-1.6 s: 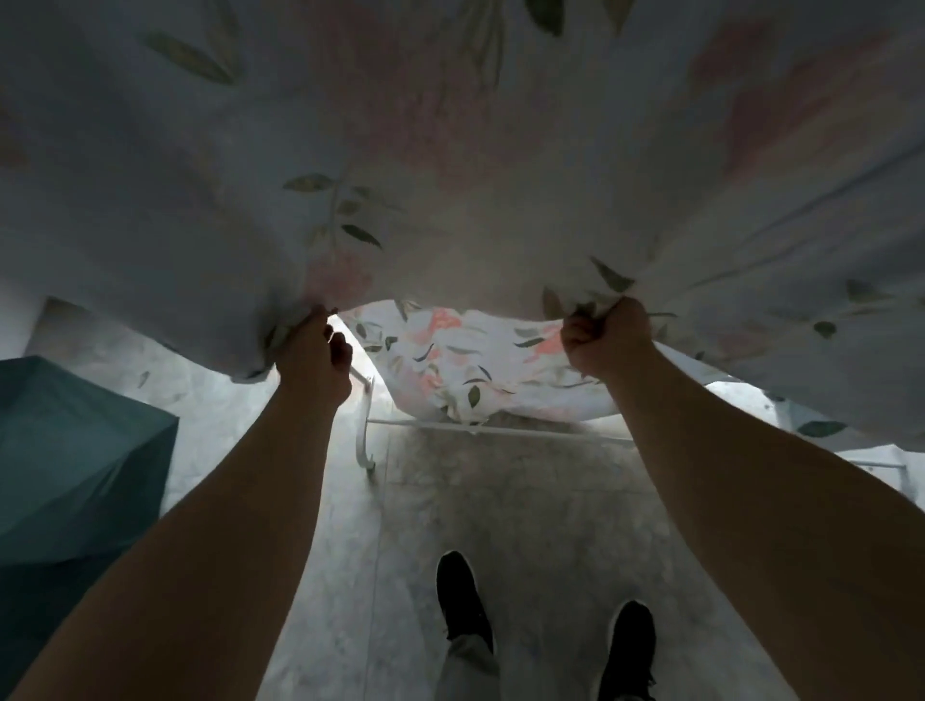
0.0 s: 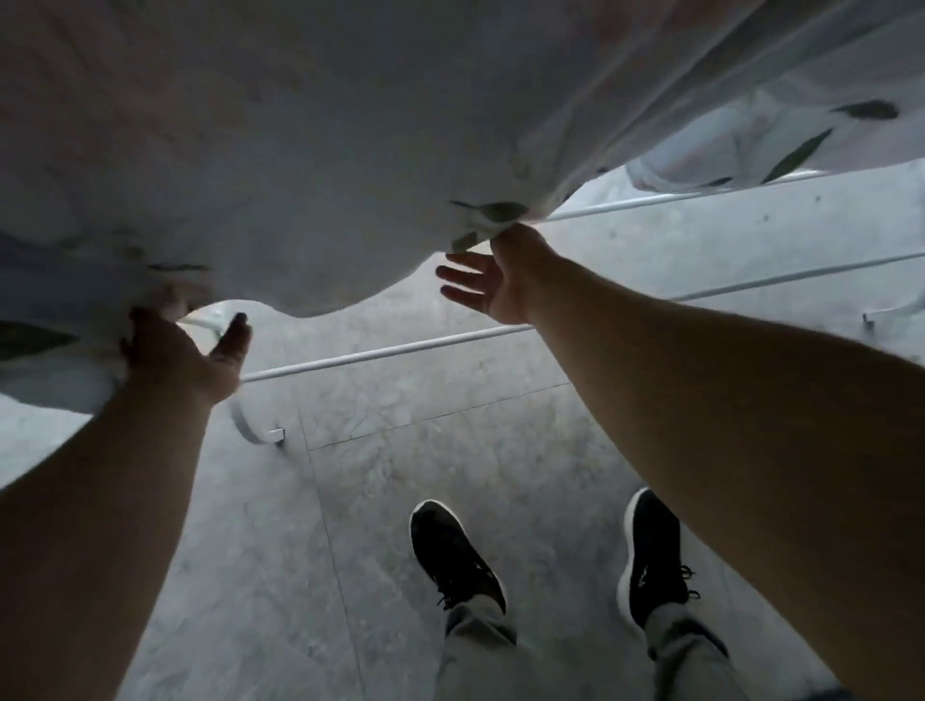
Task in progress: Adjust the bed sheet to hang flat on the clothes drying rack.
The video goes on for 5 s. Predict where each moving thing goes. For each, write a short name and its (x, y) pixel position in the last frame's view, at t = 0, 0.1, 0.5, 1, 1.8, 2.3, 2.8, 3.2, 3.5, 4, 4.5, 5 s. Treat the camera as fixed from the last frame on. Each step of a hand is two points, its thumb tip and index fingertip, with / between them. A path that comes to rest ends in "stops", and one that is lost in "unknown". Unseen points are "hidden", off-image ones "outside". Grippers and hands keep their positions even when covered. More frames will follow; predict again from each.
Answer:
white floral bed sheet: hidden (373, 134) (373, 134) (373, 134) outside outside outside hidden hidden hidden hidden hidden

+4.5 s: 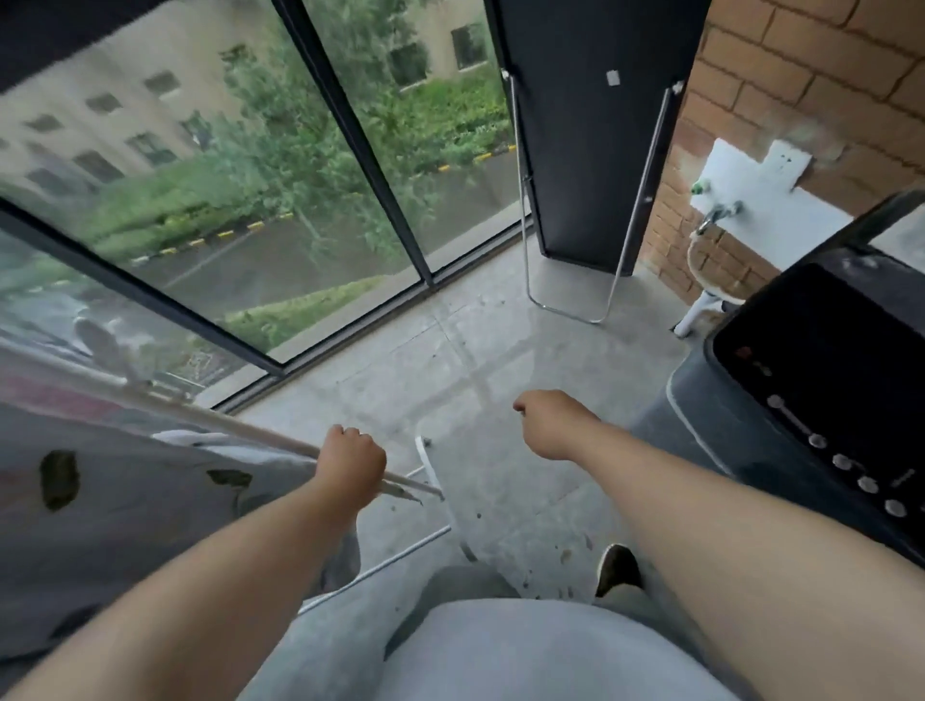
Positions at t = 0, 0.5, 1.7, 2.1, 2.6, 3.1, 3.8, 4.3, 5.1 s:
white floral bed sheet: (116, 499) (116, 499) (116, 499) (116, 499) (116, 499) (286, 502) (294, 498) (202, 471) outside
left hand: (371, 476)/(363, 467) (354, 442)/(351, 438) (370, 410)/(374, 407) (415, 442)/(411, 457) (415, 484)/(401, 507) (407, 505)/(425, 503) (417, 496)/(428, 493) (429, 477)/(406, 488) outside
right hand: (538, 418)/(518, 408) (453, 312)/(432, 321) (313, 311)/(312, 335) (349, 344)/(355, 354) (394, 430)/(380, 428) (394, 466)/(399, 473) (410, 463)/(414, 465) (411, 433)/(405, 455) outside

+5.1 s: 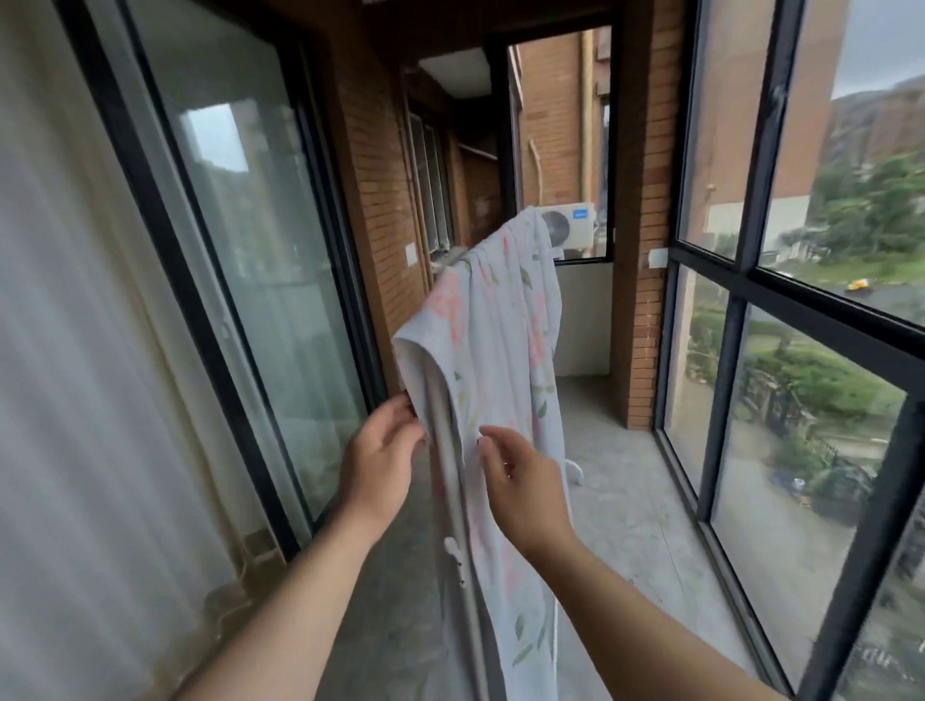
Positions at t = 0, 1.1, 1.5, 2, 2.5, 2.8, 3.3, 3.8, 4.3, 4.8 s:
white floral bed sheet: (491, 376) (490, 322) (500, 330) (500, 356) (485, 387) (471, 409) (472, 390) (450, 418) (442, 425) (469, 375)
left hand: (423, 422)/(433, 400) (405, 304)/(413, 267) (384, 319)/(465, 280) (391, 320)/(447, 330) (407, 309)/(443, 319) (385, 397)/(418, 384) (448, 299)/(443, 270) (431, 300)/(433, 270) (400, 280)/(421, 266) (442, 252)/(467, 251)
right hand: (488, 441)/(479, 430) (439, 339)/(465, 377) (440, 376)/(453, 379) (382, 420)/(437, 390) (403, 453)/(412, 437) (401, 482)/(385, 475) (379, 495)/(410, 498) (446, 317)/(434, 344) (431, 258)/(429, 276) (453, 250)/(461, 263)

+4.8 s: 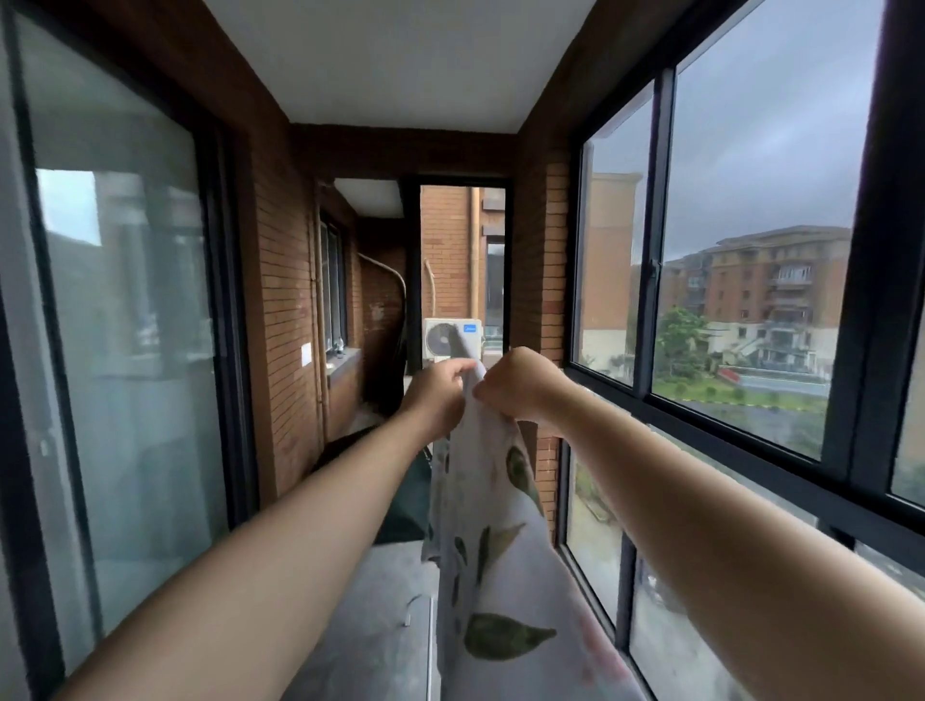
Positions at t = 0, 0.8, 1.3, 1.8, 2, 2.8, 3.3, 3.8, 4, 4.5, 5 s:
white floral bed sheet: (499, 535) (475, 511) (441, 484) (449, 451) (427, 429) (428, 380) (465, 389) (465, 403) (453, 399) (437, 376) (436, 372)
left hand: (470, 381)/(487, 380) (475, 363)/(490, 366) (461, 364)/(474, 370) (442, 348)/(457, 339) (431, 348)/(443, 342) (404, 364)/(409, 363) (430, 373)/(429, 374) (452, 377)/(448, 387) (449, 367)/(449, 382) (441, 338)/(441, 342) (431, 309)/(435, 309)
right hand: (486, 381)/(501, 398) (478, 409)/(497, 407) (445, 369)/(467, 362) (443, 349)/(452, 346) (429, 343)/(437, 343) (412, 356)/(409, 357) (431, 375)/(440, 376) (444, 383)/(452, 383) (442, 368)/(446, 373) (437, 329)/(440, 332) (447, 319)/(455, 323)

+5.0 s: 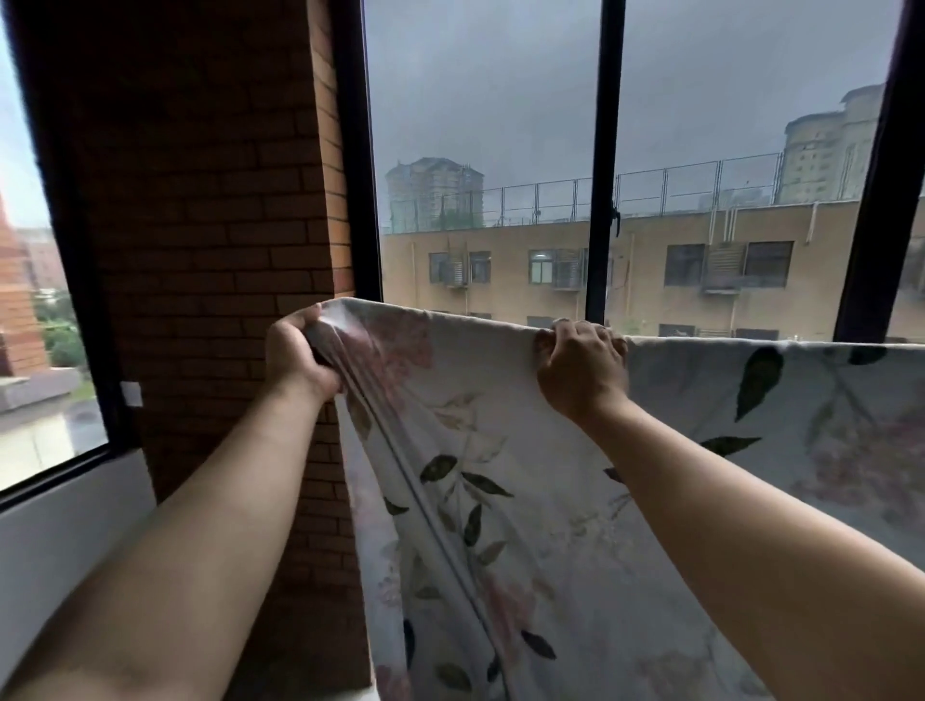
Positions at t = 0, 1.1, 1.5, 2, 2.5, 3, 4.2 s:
white floral bed sheet: (636, 513) (631, 528) (599, 534) (602, 524) (584, 523) (544, 545) (525, 569)
left hand: (331, 308)/(345, 306) (376, 366)/(395, 372) (343, 358)/(361, 359) (294, 376)/(299, 372) (344, 398)/(379, 395) (343, 410)/(381, 405) (318, 321)/(306, 327)
right hand: (549, 330)/(555, 336) (352, 534)/(419, 538) (316, 561)/(332, 583) (381, 451)/(379, 453) (353, 573)/(347, 568) (363, 580)/(394, 557) (337, 517)/(340, 487)

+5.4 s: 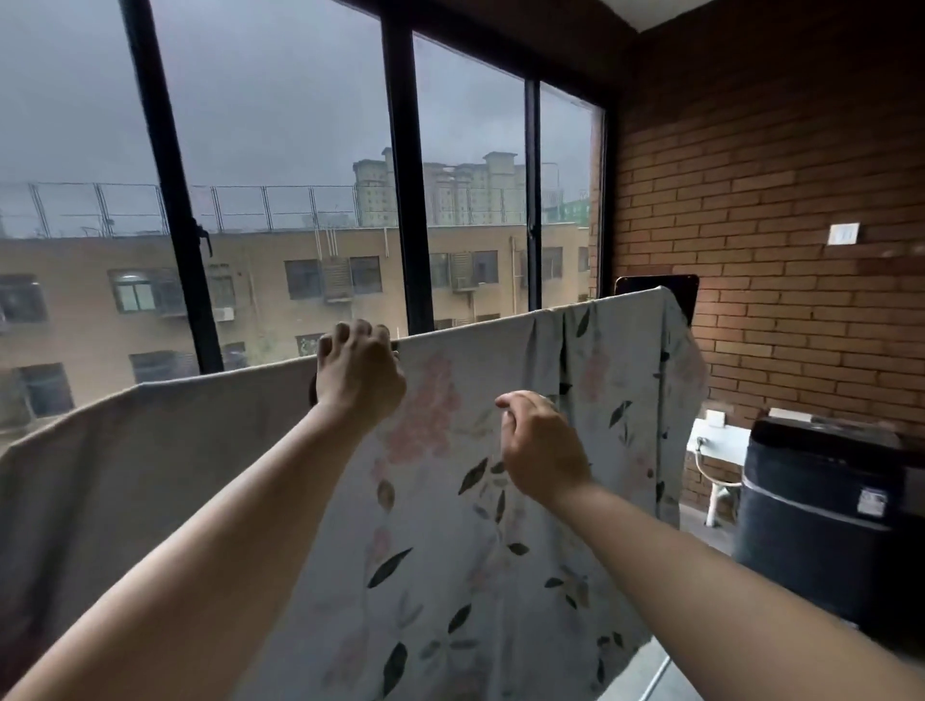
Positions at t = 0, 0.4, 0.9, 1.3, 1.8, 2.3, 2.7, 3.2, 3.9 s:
white floral bed sheet: (419, 506) (502, 455) (556, 402) (583, 405) (595, 402) (613, 391) (632, 380) (650, 371) (662, 364)
left hand: (387, 353)/(380, 341) (515, 325)/(505, 317) (556, 296)/(533, 312) (539, 297)/(509, 319) (540, 300)/(515, 322) (526, 305)/(501, 320) (641, 287)/(628, 297) (638, 285)/(623, 299) (664, 283)/(647, 297)
right hand: (515, 413)/(502, 404) (576, 359)/(566, 368) (565, 292)/(562, 307) (577, 296)/(576, 313) (599, 292)/(592, 306) (643, 284)/(636, 299) (642, 286)/(630, 294) (680, 309)/(665, 305) (707, 294)/(698, 293)

